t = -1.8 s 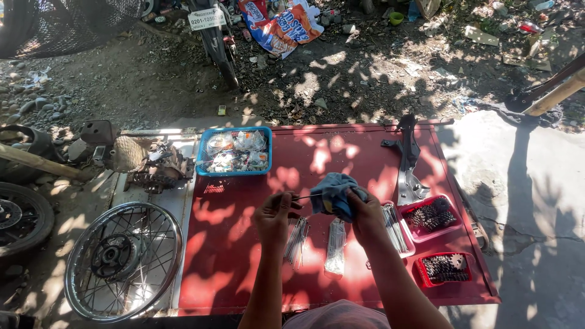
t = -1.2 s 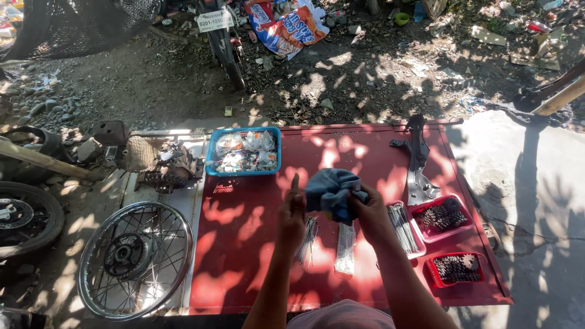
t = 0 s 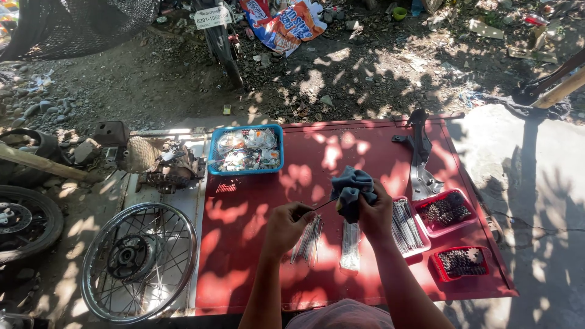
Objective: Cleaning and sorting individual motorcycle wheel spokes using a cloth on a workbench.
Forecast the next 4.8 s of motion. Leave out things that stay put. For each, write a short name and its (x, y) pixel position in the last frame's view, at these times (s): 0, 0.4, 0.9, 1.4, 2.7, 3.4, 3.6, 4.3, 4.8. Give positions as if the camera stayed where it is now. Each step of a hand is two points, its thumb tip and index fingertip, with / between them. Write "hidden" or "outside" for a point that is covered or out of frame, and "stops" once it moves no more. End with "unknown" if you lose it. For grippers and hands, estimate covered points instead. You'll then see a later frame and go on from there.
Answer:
blue cloth: (352, 191) (345, 195) (340, 198) (339, 197) (347, 229) (398, 271) (398, 274) (383, 258) (341, 283)
metal wheel spoke: (322, 206) (321, 209) (320, 211) (320, 211) (297, 194) (377, 231) (385, 243) hidden hidden
left hand: (313, 214)/(311, 211) (317, 218)/(313, 216) (314, 215)/(316, 213) (321, 219)/(323, 217) (308, 200)/(311, 200) (387, 246)/(386, 247) (389, 252)/(387, 253) (373, 251)/(373, 251) (327, 259)/(319, 258)
right hand: (352, 190)/(354, 183) (348, 196)/(348, 188) (344, 197)/(341, 189) (343, 197)/(341, 190) (356, 217)/(351, 212) (389, 246)/(389, 248) (392, 250)/(393, 252) (378, 233)/(378, 236) (334, 261)/(334, 264)

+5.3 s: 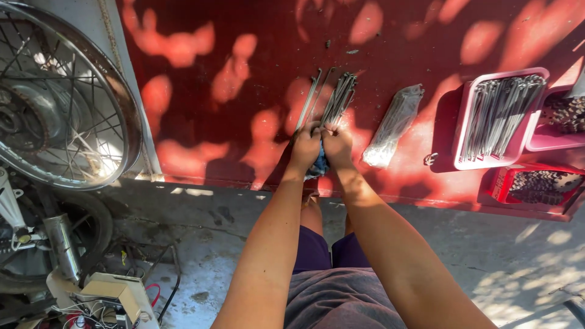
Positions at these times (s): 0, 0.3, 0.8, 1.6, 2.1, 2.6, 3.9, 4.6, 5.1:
blue cloth: (318, 164) (320, 167) (323, 192) (432, 186) (560, 243) (545, 292) outside (563, 270) outside
metal wheel spoke: hidden (342, 114) (347, 136) (366, 229) (403, 262) (407, 254) (475, 281) (501, 278) (522, 276)
metal wheel spoke: hidden (323, 105) (316, 125) hidden hidden (321, 211) (327, 291) outside (374, 313)
left hand: (318, 127)/(317, 121) (322, 130)/(321, 128) (324, 142)/(327, 144) (370, 247)/(375, 241) (354, 269)/(368, 259) (325, 245)/(345, 232) (326, 314)/(329, 290) outside/(458, 328) outside/(393, 307)
right hand: (320, 129)/(320, 127) (326, 133)/(325, 132) (323, 159)/(324, 153) (457, 208)/(467, 172) outside outside/(551, 270) outside (464, 280)/(494, 255) outside

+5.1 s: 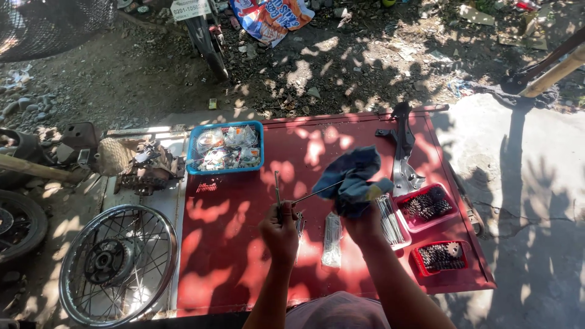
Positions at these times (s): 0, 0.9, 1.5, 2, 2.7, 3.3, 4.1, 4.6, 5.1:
blue cloth: (353, 180) (321, 199) (381, 175) (396, 175) (340, 205) (341, 178) (336, 177) (361, 176) (358, 175)
metal wheel spoke: (315, 193) (342, 181) (339, 190) (351, 187) (322, 185) (297, 184) (298, 184) (313, 182) (319, 187)
metal wheel spoke: (278, 199) (291, 197) (308, 197) (312, 194) (321, 198) (255, 183) (266, 185) (273, 189) (286, 190)
left hand: (282, 203)/(288, 207) (287, 203)/(289, 205) (313, 202)/(317, 207) (321, 196)/(326, 209) (338, 210)/(338, 213) (298, 195)/(299, 201) (237, 223)/(241, 233) (296, 192)/(301, 204) (296, 192)/(302, 204)
right hand: (370, 190)/(356, 186) (336, 197)/(333, 186) (375, 181)/(364, 176) (369, 195)/(359, 182) (349, 195)/(339, 189) (348, 182)/(341, 174) (338, 178)/(337, 167) (343, 192)/(342, 178) (350, 186)/(343, 177)

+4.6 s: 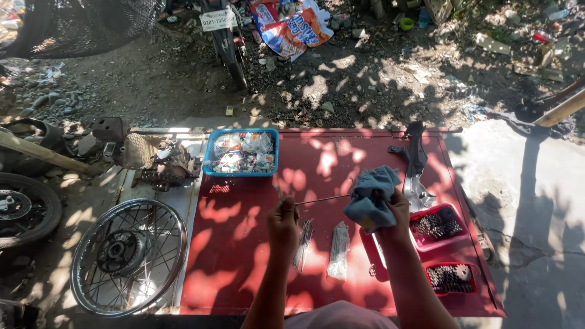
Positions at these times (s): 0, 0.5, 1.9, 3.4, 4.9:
blue cloth: (373, 197) (370, 196) (321, 231) (363, 206) (346, 225)
metal wheel spoke: (324, 199) (329, 205) hidden (326, 214) (307, 221)
metal wheel spoke: (282, 203) (295, 205) (309, 193) (293, 215) (275, 231)
left hand: (306, 208)/(309, 220) (305, 208)/(310, 221) (317, 207)/(324, 212) (304, 214)/(311, 216) (281, 214)/(287, 216)
right hand: (353, 212)/(353, 198) (361, 206)/(354, 197) (320, 227)/(317, 215) (369, 209)/(367, 198) (354, 224)/(349, 215)

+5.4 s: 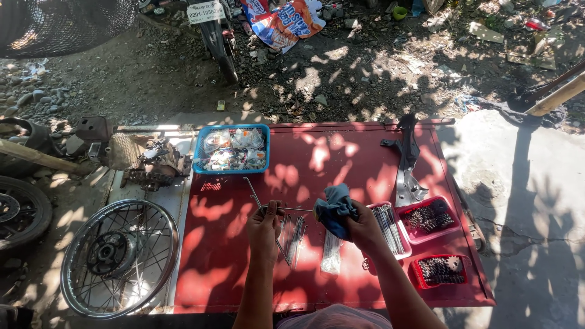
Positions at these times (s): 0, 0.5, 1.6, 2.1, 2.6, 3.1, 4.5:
blue cloth: (335, 209) (341, 210) (353, 211) (353, 222) (349, 213) (338, 223) (359, 224)
metal wheel spoke: (297, 209) (304, 211) (317, 209) (316, 212) (311, 204) (311, 202) (342, 198)
metal wheel spoke: (268, 220) (276, 223) (291, 223) (293, 224) (304, 222) (307, 223) (333, 226)
left hand: (271, 203)/(279, 205) (279, 205)/(288, 208) (294, 206)/(303, 207) (293, 204)/(302, 208) (307, 201)/(314, 207) (310, 204)/(315, 204) (339, 211)/(339, 214)
right hand: (343, 215)/(335, 206) (349, 211)/(343, 203) (360, 207)/(356, 207) (357, 213)/(350, 214) (355, 208)/(348, 205) (344, 231)/(335, 222) (369, 209)/(355, 222)

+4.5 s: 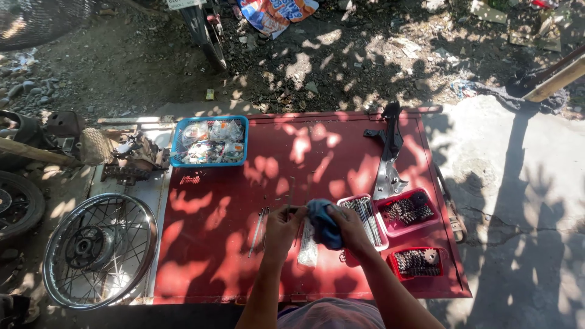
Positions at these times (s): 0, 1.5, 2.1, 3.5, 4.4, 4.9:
blue cloth: (324, 223) (350, 256) (344, 242) (320, 266) (329, 262) (313, 262)
metal wheel spoke: (298, 224) (326, 256) (323, 245) (278, 239) (285, 251) (278, 251)
left hand: (305, 209)/(306, 212) (330, 242)/(336, 246) (326, 235)/(332, 241) (276, 235)/(280, 230) (258, 240)/(258, 253) (257, 248)/(251, 262)
right hand: (334, 209)/(321, 221) (348, 243)/(356, 242) (342, 234)/(349, 233) (314, 255)/(303, 245) (331, 240)/(324, 240) (314, 242)/(310, 241)

